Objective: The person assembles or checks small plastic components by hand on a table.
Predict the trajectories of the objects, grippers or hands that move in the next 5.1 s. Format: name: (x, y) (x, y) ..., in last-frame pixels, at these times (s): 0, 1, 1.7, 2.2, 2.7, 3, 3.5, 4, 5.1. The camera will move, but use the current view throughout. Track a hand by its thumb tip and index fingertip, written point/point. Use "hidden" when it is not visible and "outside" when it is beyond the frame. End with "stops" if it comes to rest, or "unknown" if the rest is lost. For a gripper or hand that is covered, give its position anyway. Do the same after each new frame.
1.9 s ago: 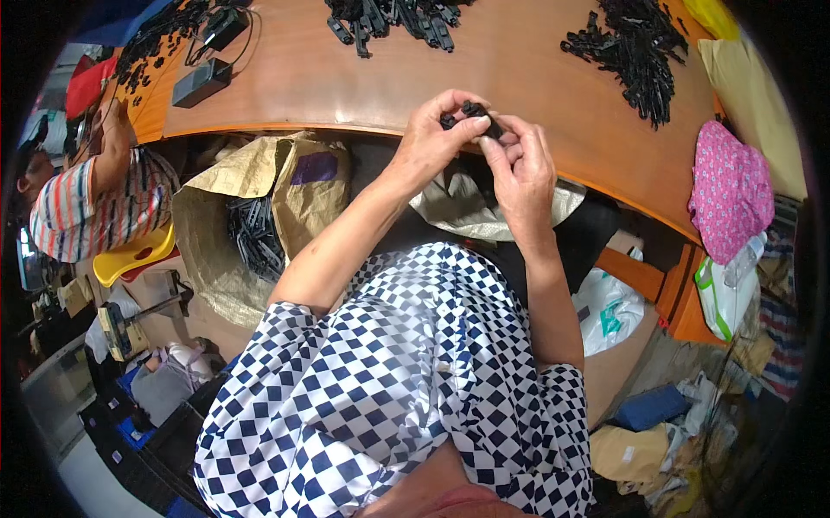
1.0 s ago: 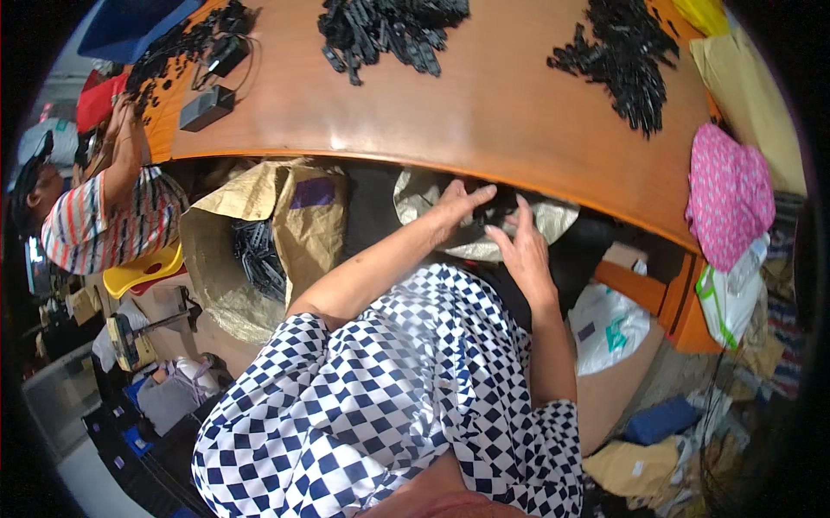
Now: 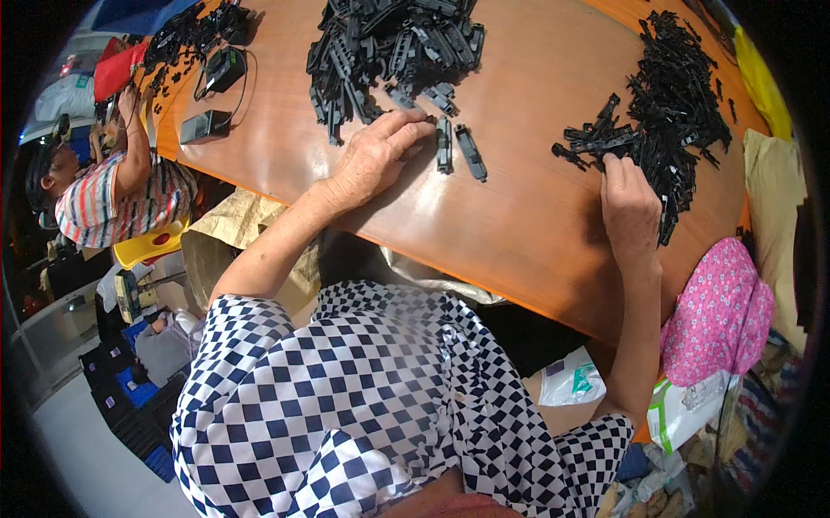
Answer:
black plastic housing: hidden (422, 191) (406, 254) (428, 263) (427, 259) (433, 241) (437, 250) stops
black plastic housing: (445, 144) (445, 144) (445, 144) (445, 144) (445, 144) (445, 144) (440, 155) (426, 132) (460, 158)
thin black plastic lever: hidden (479, 192) (416, 263) (440, 275) hidden hidden hidden hidden hidden
left hand: (418, 154)/(433, 130) (408, 181)/(410, 176) (410, 228)/(417, 237) (423, 260)/(448, 254) (417, 261)/(438, 246) (421, 242)/(440, 231) (428, 152)/(450, 138) (438, 144)/(429, 125) (462, 169)/(477, 140)
right hand: (612, 175)/(610, 165) (484, 203)/(483, 187) (431, 278)/(415, 270) (448, 289)/(433, 282) (418, 274)/(437, 257) (435, 249)/(443, 247) (458, 240)/(480, 224) (481, 173)/(495, 164) (472, 176)/(473, 164)

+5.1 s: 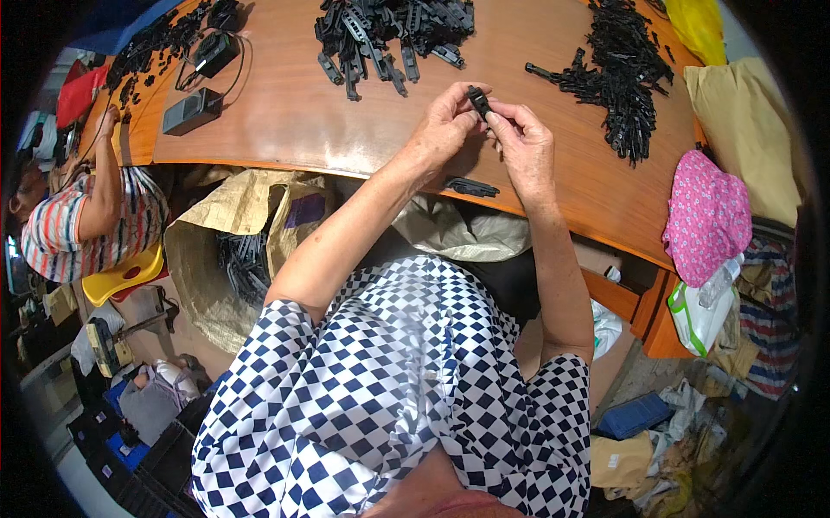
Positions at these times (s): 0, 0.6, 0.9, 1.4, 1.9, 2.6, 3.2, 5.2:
black plastic housing: (479, 102) (472, 108) (477, 118) (474, 127) (473, 122) (482, 118) (488, 125) hidden
black plastic housing: (479, 98) (479, 98) (479, 98) (479, 98) hidden hidden hidden (452, 110)
left hand: (482, 111)/(487, 90) (473, 103)/(479, 95) (477, 112)/(484, 105) (470, 116)/(481, 110) (461, 103)/(474, 94) (471, 100)/(483, 98) (477, 102)/(488, 111) (447, 107)/(454, 93)
right hand: (490, 117)/(488, 109) (479, 126)/(488, 112) (475, 136)/(482, 131) (475, 144)/(485, 139) (473, 137)/(482, 124) (485, 128)/(482, 130) (515, 119)/(490, 145) (466, 119)/(461, 102)

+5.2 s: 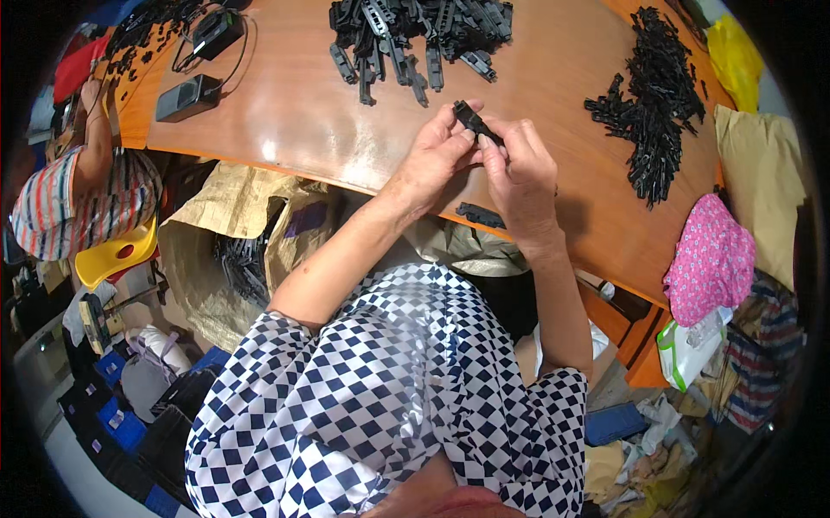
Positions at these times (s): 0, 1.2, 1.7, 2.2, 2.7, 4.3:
black plastic housing: (475, 123) (493, 140) (539, 148) (563, 139) stops
black plastic housing: hidden hidden hidden hidden (507, 81) (494, 153)
thin black plastic lever: hidden hidden hidden (603, 117) (525, 101) hidden
left hand: (473, 126)/(481, 108) (497, 139)/(504, 130) (523, 114)/(526, 97) (464, 28)/(478, 22) (510, 89)/(518, 65) (488, 126)/(471, 109)
right hand: (492, 141)/(489, 123) (490, 169)/(493, 159) (534, 164)/(541, 165) (611, 126)/(611, 121) (527, 113)/(523, 94) (599, 121)/(605, 111)

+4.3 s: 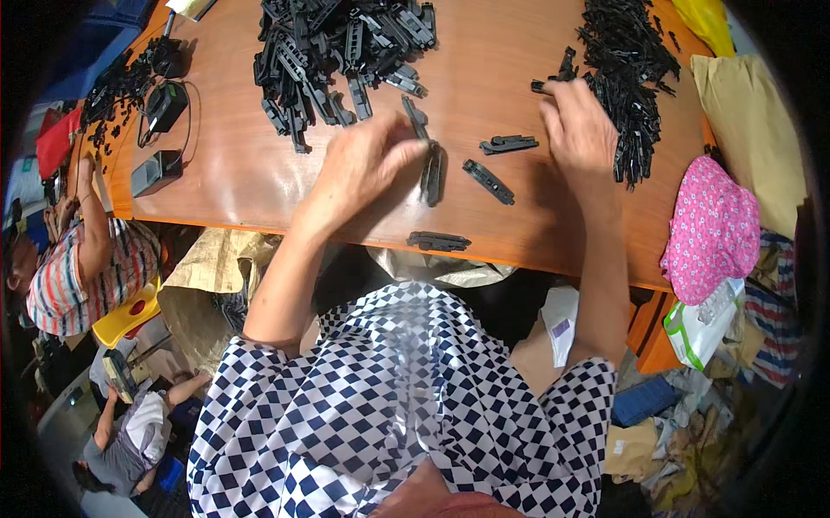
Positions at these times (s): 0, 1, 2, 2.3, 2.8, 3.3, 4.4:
black plastic housing: hidden (430, 154) (442, 164) (436, 166) (443, 153) (391, 158) (391, 158)
black plastic housing: (415, 117) (407, 90) (407, 90) (407, 90) (407, 90) (422, 84) (439, 150)
thin black plastic lever: (542, 88) (491, 141) (468, 157) hidden hidden hidden hidden
left hand: (421, 143)/(404, 128) (422, 135)/(443, 119) (460, 163)/(462, 141) (440, 157)/(443, 139) (445, 156)/(452, 141) (409, 96)/(406, 79) (462, 171)/(449, 123)
right hand: (550, 105)/(554, 92) (487, 137)/(496, 127) (470, 165)/(471, 169) (464, 170)/(474, 160) (447, 172)/(452, 156) (546, 91)/(561, 88) (470, 184)/(463, 173)

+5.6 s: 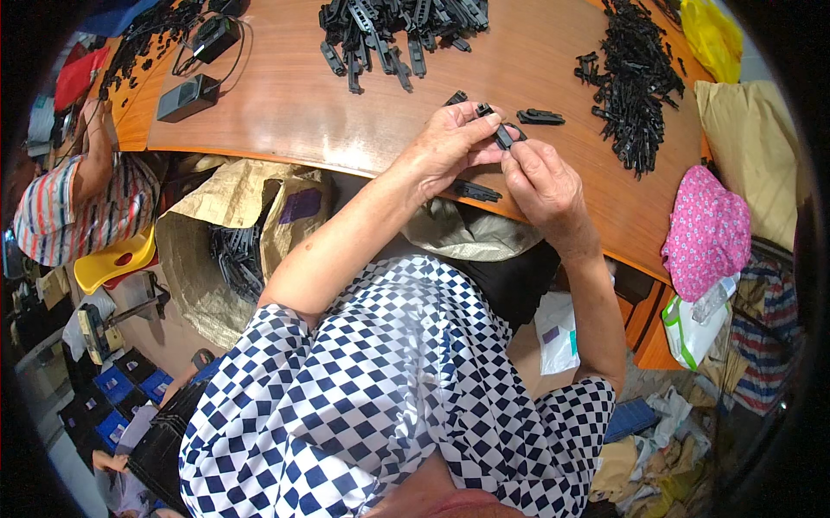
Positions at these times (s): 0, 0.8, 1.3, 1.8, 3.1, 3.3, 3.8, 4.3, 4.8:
black plastic housing: (541, 118) (541, 118) (541, 118) (520, 137) hidden hidden hidden hidden hidden
black plastic housing: (495, 127) (500, 130) (478, 172) hidden hidden hidden hidden hidden hidden
pale woven sack: (471, 231) (471, 231) (471, 231) (471, 231) (457, 218) (457, 207) (453, 216) (463, 228) (456, 232)
left hand: (497, 116)/(503, 117) (490, 129)/(504, 116) (475, 162)/(480, 160) (484, 129)/(471, 98) (411, 236)/(437, 211) (402, 230)/(411, 220) (393, 219)/(418, 208) (396, 257)/(397, 255) (407, 116)/(428, 101)
right hand: (513, 173)/(513, 165) (484, 150)/(496, 139) (492, 199)/(499, 175) (501, 166)/(517, 130) (471, 245)/(466, 219) (441, 243)/(422, 234) (458, 219)/(467, 197) (459, 266)/(469, 265) (496, 258)/(493, 246)

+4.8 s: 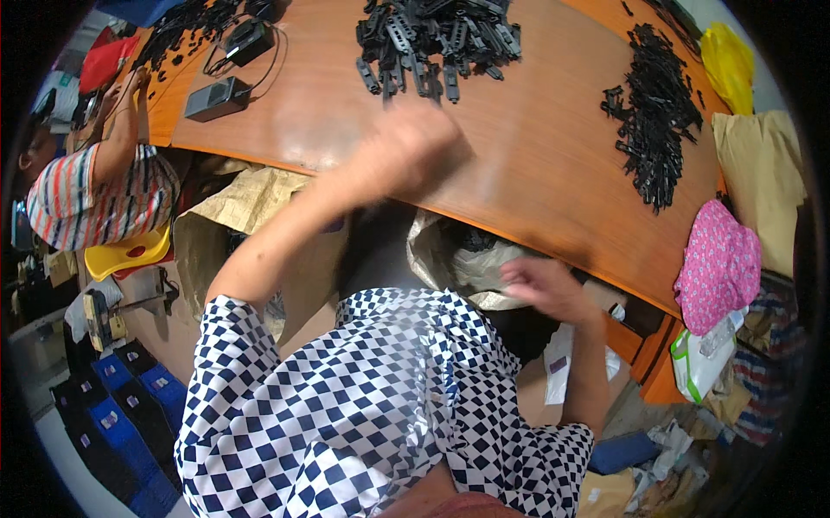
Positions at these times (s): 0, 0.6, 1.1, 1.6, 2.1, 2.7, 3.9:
black plastic housing: hidden hidden (422, 100) (506, 149) (503, 149) (509, 153) (487, 154)
thin black plastic lever: hidden hidden hidden (624, 162) (544, 147) (519, 162) hidden
left hand: (434, 148)/(453, 135) (410, 89)/(412, 79) (438, 109)/(434, 97) (500, 140)/(506, 138) (492, 135)/(506, 136) (504, 151)/(516, 149) (486, 151)/(498, 142)
right hand: (510, 287)/(508, 277) (635, 177)/(642, 177) (649, 170)/(648, 161) (634, 170)/(628, 162) (551, 158)/(552, 141) (513, 172)/(517, 160) (484, 174)/(486, 163)

